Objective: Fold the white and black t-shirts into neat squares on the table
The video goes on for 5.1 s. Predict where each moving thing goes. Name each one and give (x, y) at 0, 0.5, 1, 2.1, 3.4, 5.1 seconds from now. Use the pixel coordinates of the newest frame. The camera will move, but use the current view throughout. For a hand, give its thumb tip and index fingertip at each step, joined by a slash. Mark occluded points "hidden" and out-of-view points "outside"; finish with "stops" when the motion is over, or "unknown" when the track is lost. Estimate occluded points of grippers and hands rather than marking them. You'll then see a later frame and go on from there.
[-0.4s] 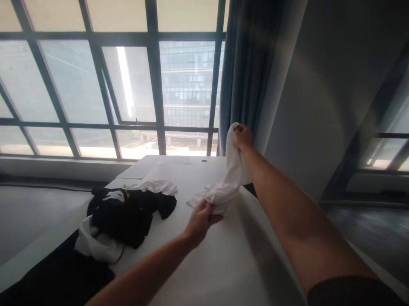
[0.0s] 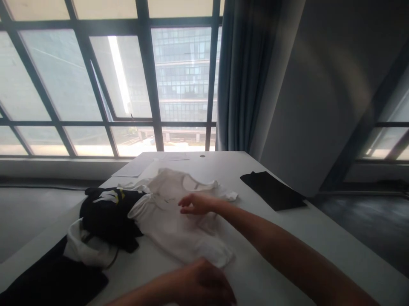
white t-shirt: (182, 212) (202, 219) (204, 217) (207, 248) (209, 224) (211, 235)
left hand: (228, 281)/(233, 288) (189, 228)/(191, 226) (175, 211)/(175, 210) (196, 230)/(193, 209) (171, 187)/(164, 184) (171, 186)/(169, 185)
right hand: (180, 207)/(179, 199) (233, 210)/(233, 202) (244, 233)/(247, 230) (234, 219)/(231, 202) (235, 193)/(236, 188) (249, 197)/(250, 196)

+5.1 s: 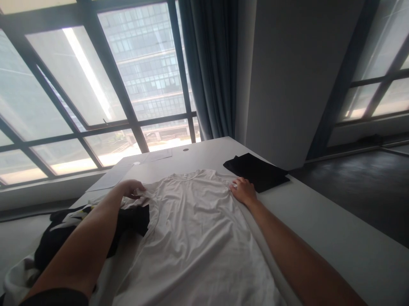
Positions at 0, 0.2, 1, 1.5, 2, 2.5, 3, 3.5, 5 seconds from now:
white t-shirt: (195, 234) (194, 234) (200, 234) (200, 236) (199, 229) (190, 231) (186, 234) (186, 240) (189, 211)
left hand: (147, 192)/(145, 191) (144, 182)/(145, 178) (179, 187)/(179, 186) (176, 203)/(169, 195) (172, 196)/(172, 190) (171, 197)/(170, 191) (166, 191)/(168, 184) (170, 193)/(171, 188) (154, 229)/(158, 218)
right hand: (231, 185)/(233, 183) (231, 185)/(233, 184) (231, 185)/(233, 183) (233, 185)/(234, 178) (229, 186)/(235, 188) (195, 168)/(197, 165) (179, 186)/(181, 182) (182, 195)/(185, 187) (231, 216)/(231, 210)

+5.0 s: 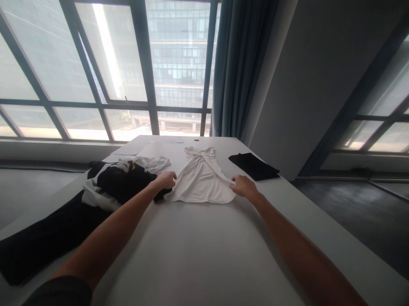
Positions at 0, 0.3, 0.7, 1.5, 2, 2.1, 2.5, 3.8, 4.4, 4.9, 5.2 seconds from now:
white t-shirt: (201, 178) (202, 179) (203, 178) (208, 178) (209, 179) (209, 187) (210, 188) (213, 187) (205, 177) stops
left hand: (173, 185)/(175, 180) (175, 192)/(174, 189) (183, 175)/(185, 172) (194, 207)/(195, 202) (194, 200)/(190, 202) (194, 209)/(190, 211) (195, 187)/(191, 192) (200, 220)/(201, 217) (188, 160)/(185, 163) (188, 182)/(191, 173) (183, 183)/(187, 170)
right hand: (232, 186)/(232, 184) (229, 193)/(225, 189) (223, 191)/(224, 189) (229, 190)/(227, 191) (232, 196)/(234, 192) (237, 206)/(236, 201) (222, 194)/(224, 197) (239, 201)/(233, 200) (223, 173)/(223, 174) (219, 181)/(218, 175) (221, 181)/(216, 176)

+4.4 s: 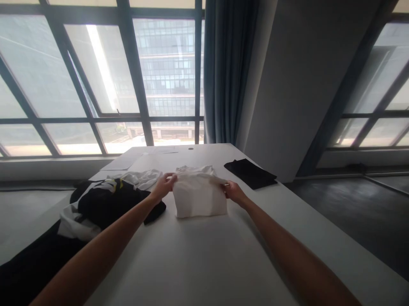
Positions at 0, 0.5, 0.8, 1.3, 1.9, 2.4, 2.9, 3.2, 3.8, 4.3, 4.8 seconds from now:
white t-shirt: (199, 192) (199, 193) (197, 191) (196, 192) (195, 192) (196, 190) (197, 197) (195, 210) (194, 211) (192, 213) (196, 206)
left hand: (179, 176)/(177, 178) (181, 198)/(185, 187) (176, 199)/(180, 184) (194, 205)/(189, 192) (193, 191)/(187, 182) (182, 222)/(186, 201) (177, 198)/(171, 205) (172, 187)/(170, 187) (172, 192)/(172, 190) (168, 199)/(165, 198) (180, 190)/(177, 192)
right hand: (218, 185)/(219, 187) (215, 193)/(214, 187) (217, 194)/(212, 189) (202, 201)/(203, 192) (200, 192)/(203, 183) (210, 204)/(210, 194) (221, 196)/(224, 200) (211, 184)/(211, 178) (207, 191)/(205, 186) (209, 194)/(206, 189) (210, 193)/(209, 186)

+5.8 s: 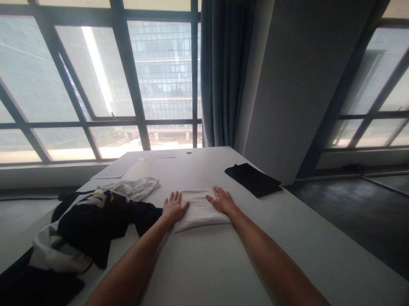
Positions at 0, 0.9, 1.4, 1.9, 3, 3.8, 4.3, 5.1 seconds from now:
white t-shirt: (200, 210) (199, 209) (207, 179) (250, 178) stops
black t-shirt with yellow and white print: (99, 218) (99, 218) (99, 218) (99, 218) (99, 218) (140, 213) (191, 214) (174, 240)
left hand: (188, 201)/(180, 193) (180, 217)/(175, 208) (179, 216)/(174, 207) (180, 217)/(175, 208) (174, 218)/(173, 212) (152, 171)/(152, 172) (186, 223)/(180, 202) (163, 225)/(157, 227)
right hand: (207, 195)/(213, 188) (213, 199)/(218, 194) (213, 161)/(215, 152) (263, 181)/(272, 175) (249, 197)/(254, 192) (228, 200)/(226, 194) (217, 206)/(216, 208) (227, 203)/(232, 203)

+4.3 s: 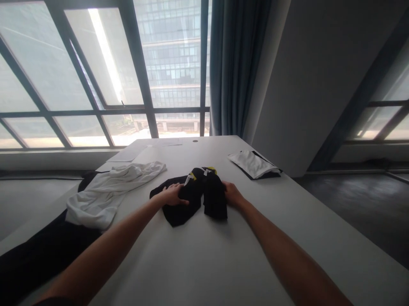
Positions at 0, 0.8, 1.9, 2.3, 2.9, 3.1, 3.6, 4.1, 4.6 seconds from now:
black t-shirt with yellow and white print: (193, 194) (177, 214) (183, 210) (175, 212) (165, 219) (158, 217) (165, 222) (174, 187) (188, 172)
left hand: (189, 201)/(184, 184) (168, 201)/(163, 203) (174, 181)/(171, 180) (197, 188)/(196, 181) (184, 176)/(189, 175) (169, 164)/(172, 163) (140, 187)/(140, 184) (138, 134)/(138, 130) (173, 192)/(175, 184)
right hand: (218, 189)/(217, 190) (228, 187)/(233, 187) (239, 180)/(239, 179) (217, 177)/(215, 181) (199, 193)/(195, 184) (197, 187)/(198, 183) (232, 218)/(231, 210) (226, 125)/(229, 120) (208, 187)/(207, 179)

